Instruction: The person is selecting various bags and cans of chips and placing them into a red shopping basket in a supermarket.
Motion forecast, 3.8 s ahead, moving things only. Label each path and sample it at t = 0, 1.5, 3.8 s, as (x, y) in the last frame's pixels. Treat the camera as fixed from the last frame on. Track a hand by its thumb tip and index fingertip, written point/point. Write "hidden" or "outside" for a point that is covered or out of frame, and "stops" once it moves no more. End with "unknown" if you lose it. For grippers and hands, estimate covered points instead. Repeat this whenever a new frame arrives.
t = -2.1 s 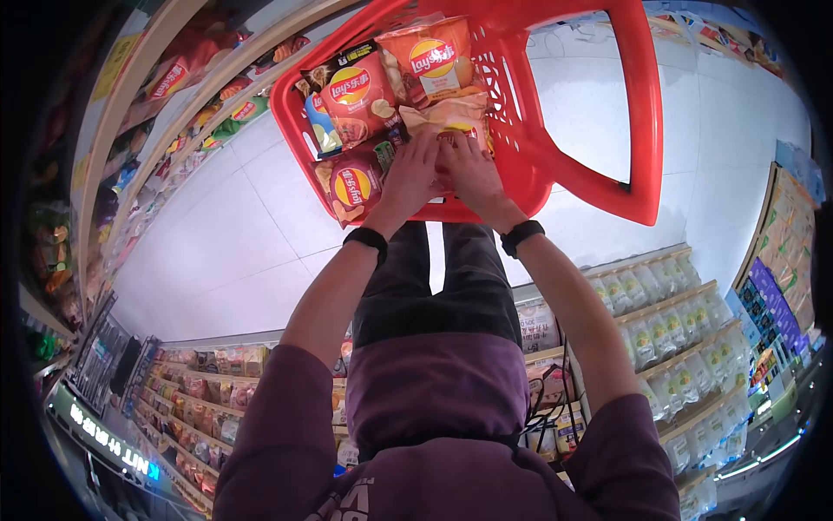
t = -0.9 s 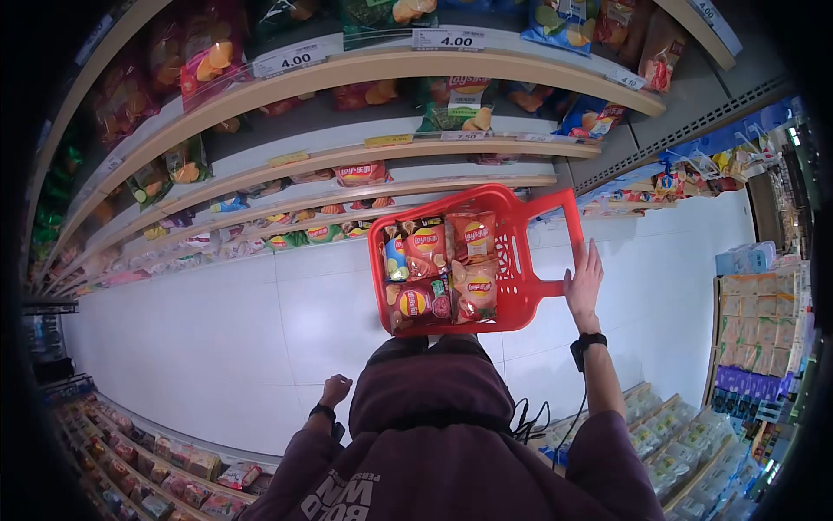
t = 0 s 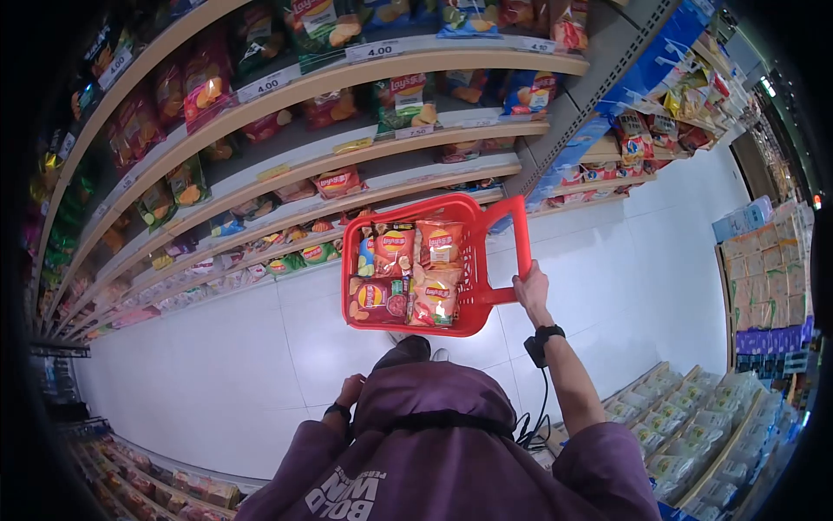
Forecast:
red shopping basket: (416, 266) (373, 296) hidden
left hand: (370, 380)/(367, 382) (371, 434)/(370, 435) unknown
right hand: (517, 278)/(528, 268) (455, 280)/(466, 266) unknown

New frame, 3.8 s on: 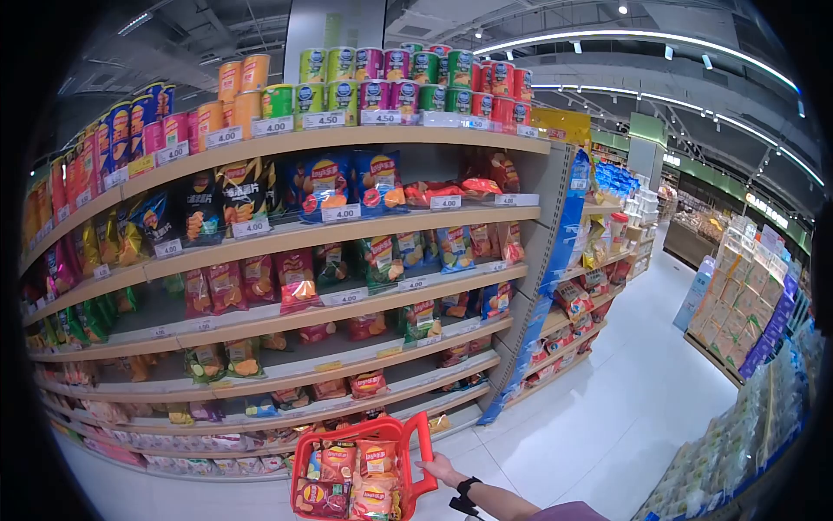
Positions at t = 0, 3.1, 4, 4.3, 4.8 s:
red chip can: (522, 85) hidden (452, 379) (444, 371) (440, 384)

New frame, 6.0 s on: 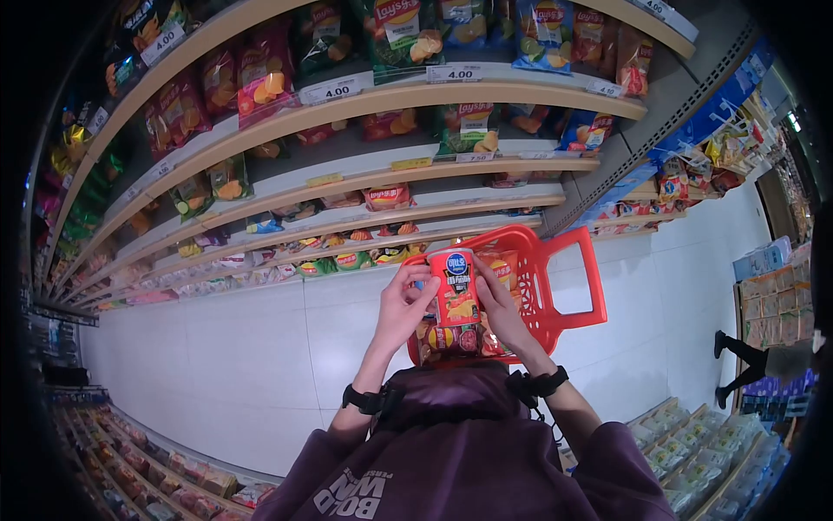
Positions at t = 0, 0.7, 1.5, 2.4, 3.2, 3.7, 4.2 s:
red chip can: (454, 287) (447, 307) (448, 336) (413, 270) (415, 272) (418, 276) (418, 282)
left hand: (435, 282)/(431, 271) (451, 309)/(436, 291) (442, 350)/(434, 345) (410, 292)/(411, 282) (414, 293)/(413, 277) (414, 304)/(417, 290) (400, 355)/(399, 356)
right hand: (477, 280)/(470, 258) (466, 313)/(463, 295) (438, 360)/(455, 350) (411, 294)/(425, 293) (418, 287)/(424, 269) (424, 291)/(424, 290) (473, 345)/(465, 332)

